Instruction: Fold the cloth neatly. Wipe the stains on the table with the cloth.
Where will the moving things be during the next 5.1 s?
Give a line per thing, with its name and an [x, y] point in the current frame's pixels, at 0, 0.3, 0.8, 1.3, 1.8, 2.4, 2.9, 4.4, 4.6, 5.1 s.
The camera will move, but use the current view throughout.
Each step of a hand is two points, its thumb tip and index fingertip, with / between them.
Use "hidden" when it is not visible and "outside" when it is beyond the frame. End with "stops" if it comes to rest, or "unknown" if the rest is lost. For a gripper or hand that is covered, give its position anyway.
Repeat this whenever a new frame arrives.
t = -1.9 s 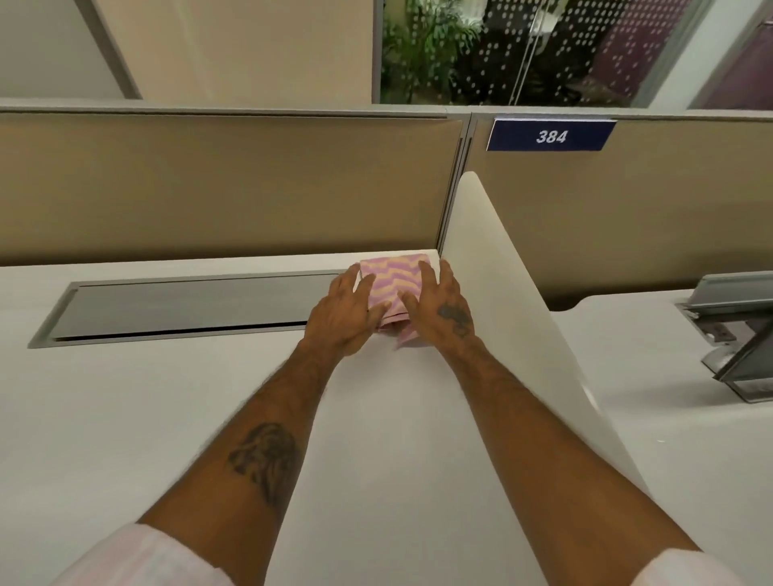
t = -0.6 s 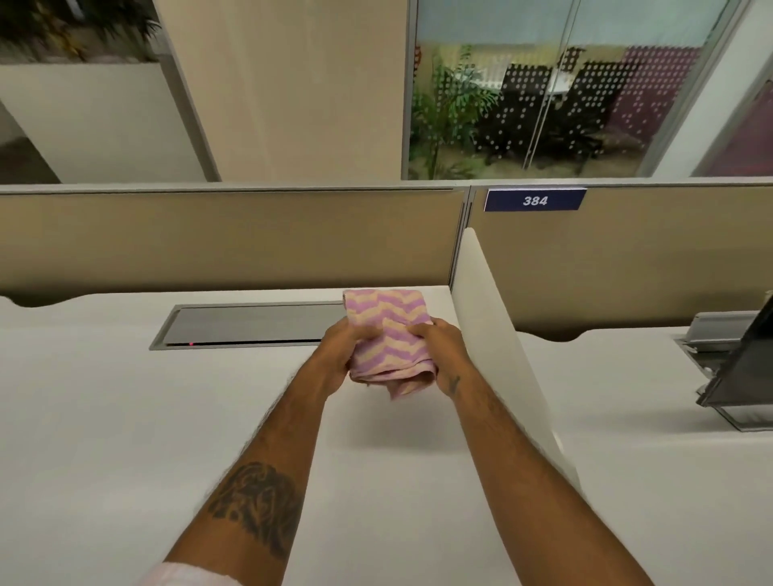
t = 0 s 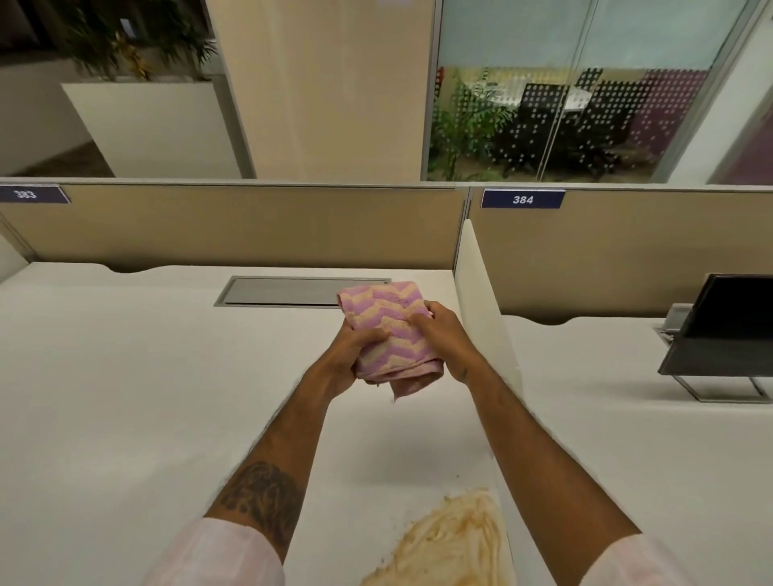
pink and yellow zigzag cloth: [390, 333] [376, 387] [383, 478] [461, 484] [459, 487] [471, 500] [461, 525] [398, 580] [405, 538] outside
left hand: [392, 334]/[389, 315] [384, 387]/[377, 356] [353, 429]/[403, 436] [355, 473]/[337, 445] [327, 524]/[313, 481] [326, 524]/[314, 481] [324, 523]/[314, 480] [322, 518]/[314, 479] stops
right hand: [412, 313]/[411, 309] [383, 368]/[411, 324] [352, 472]/[396, 410] [441, 450]/[440, 429] [428, 498]/[436, 442] [445, 492]/[452, 456] [436, 523]/[441, 482] outside/[362, 566] [376, 536]/[372, 500] outside/[385, 565]

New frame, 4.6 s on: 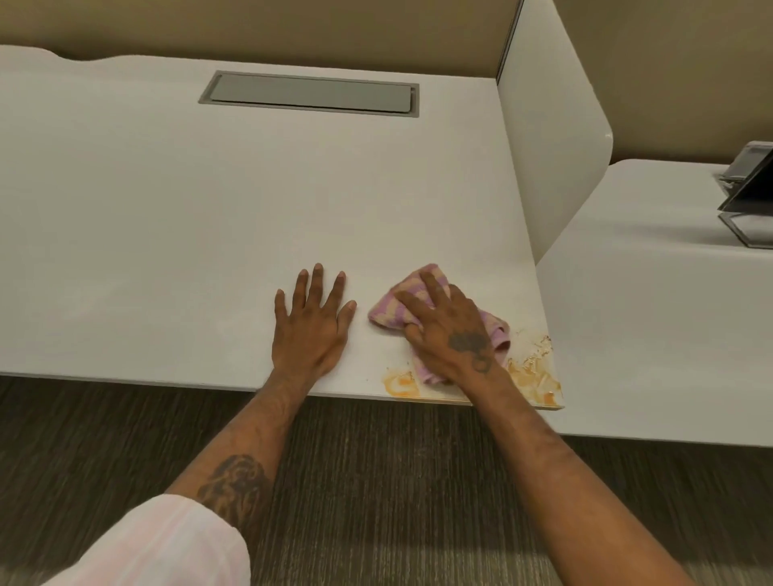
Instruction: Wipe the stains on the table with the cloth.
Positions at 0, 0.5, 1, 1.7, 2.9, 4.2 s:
pink and yellow zigzag cloth: [440, 325] [461, 364] [483, 380] [499, 354] [511, 382] [531, 376]
left hand: [349, 305]/[337, 272] [347, 305]/[337, 273] [349, 306]/[340, 276] [386, 318]/[371, 282] stops
right hand: [408, 322]/[402, 293] [431, 360]/[418, 346] [452, 381]/[440, 357] [459, 339]/[462, 310] [476, 386]/[460, 361] [503, 367]/[494, 337]

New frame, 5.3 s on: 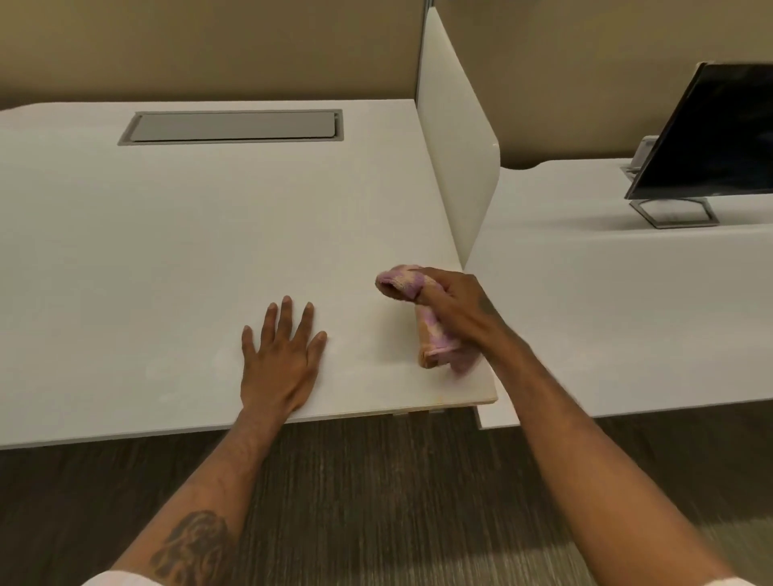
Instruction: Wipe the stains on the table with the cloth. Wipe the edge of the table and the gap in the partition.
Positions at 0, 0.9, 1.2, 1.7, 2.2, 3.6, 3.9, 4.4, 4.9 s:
pink and yellow zigzag cloth: [432, 317] [455, 420] [464, 281] [473, 349] [494, 457] [504, 346] [483, 337] [481, 334] [494, 369]
left hand: [318, 337]/[304, 304] [318, 337]/[304, 303] [317, 337]/[304, 304] [319, 337]/[305, 304] [319, 341]/[304, 310] [459, 335]/[438, 298] [459, 336]/[439, 298] [464, 336]/[449, 300] [463, 334]/[451, 300]
right hand: [412, 280]/[395, 271] [415, 395]/[421, 411] [444, 256]/[432, 261] [440, 323]/[433, 310] [480, 413]/[472, 402] [513, 318]/[491, 321] [489, 305]/[477, 289] [498, 293]/[472, 287] [494, 334]/[482, 314]

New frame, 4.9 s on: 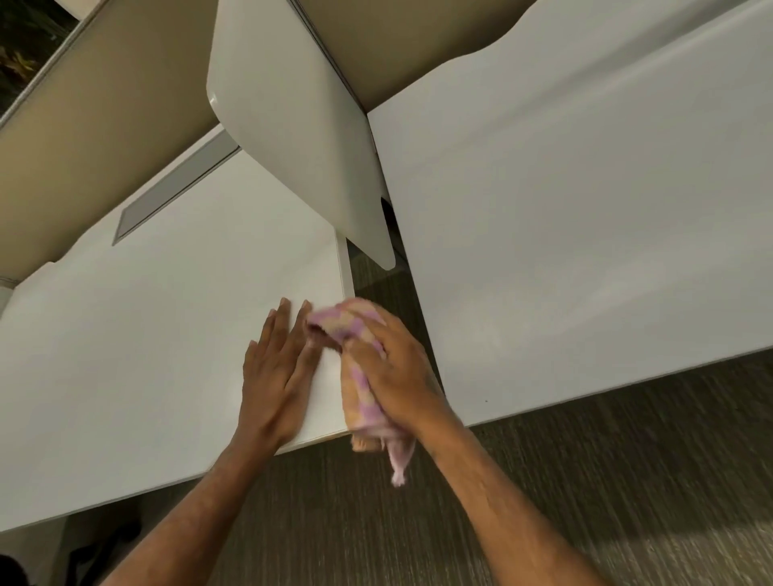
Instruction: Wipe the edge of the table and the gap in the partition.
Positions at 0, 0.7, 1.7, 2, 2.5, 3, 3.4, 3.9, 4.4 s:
pink and yellow zigzag cloth: [366, 379] [370, 439] [367, 394] [374, 472] [369, 548] [395, 510] [321, 478] [307, 439] [270, 456]
left hand: [311, 345]/[303, 302] [312, 347]/[300, 303] [309, 346]/[302, 301] [313, 349]/[302, 305] [315, 348]/[301, 306] [297, 395]/[323, 340] [294, 394]/[324, 342] [297, 387]/[326, 339] [310, 394]/[330, 338]
right hand: [347, 334]/[340, 307] [350, 399]/[343, 350] [348, 347]/[344, 315] [355, 422]/[346, 377] [351, 474]/[341, 450] [407, 486]/[419, 441] [328, 468]/[360, 419] [318, 441]/[374, 427] [280, 454]/[323, 444]

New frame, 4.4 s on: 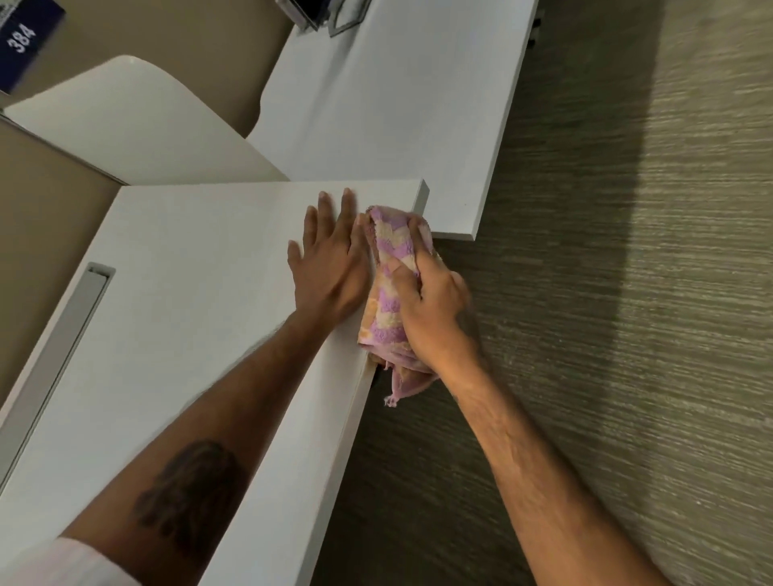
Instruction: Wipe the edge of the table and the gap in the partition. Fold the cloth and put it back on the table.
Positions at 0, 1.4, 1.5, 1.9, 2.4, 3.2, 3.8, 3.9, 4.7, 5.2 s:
pink and yellow zigzag cloth: [394, 296] [458, 384] [444, 321] [409, 339] [392, 437] [388, 359] [383, 262] [349, 247] [242, 233] [150, 244]
right hand: [400, 257]/[416, 212] [450, 332]/[431, 315] [448, 268]/[444, 231] [421, 285]/[412, 260] [392, 371]/[381, 343] unknown

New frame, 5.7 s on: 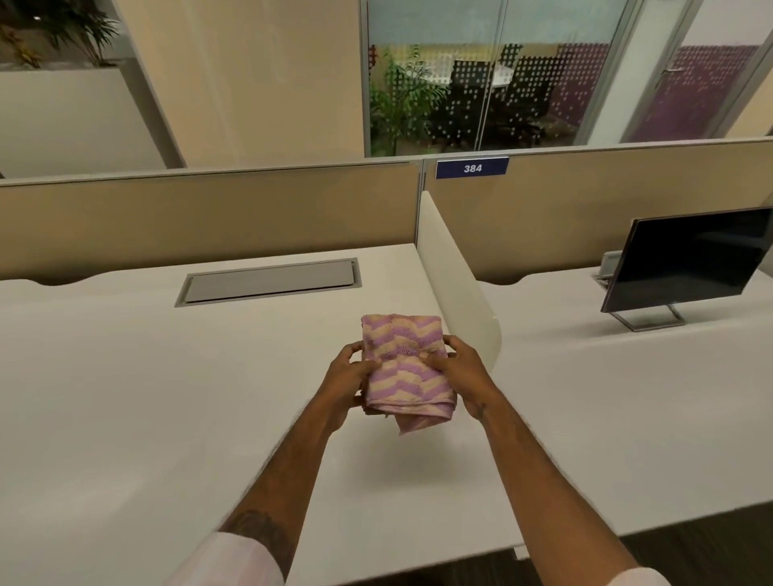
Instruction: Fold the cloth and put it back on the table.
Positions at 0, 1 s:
pink and yellow zigzag cloth: [406, 367] [390, 269]
left hand: [379, 360]/[371, 345] [379, 266]/[372, 259]
right hand: [421, 351]/[429, 340] [404, 259]/[408, 255]

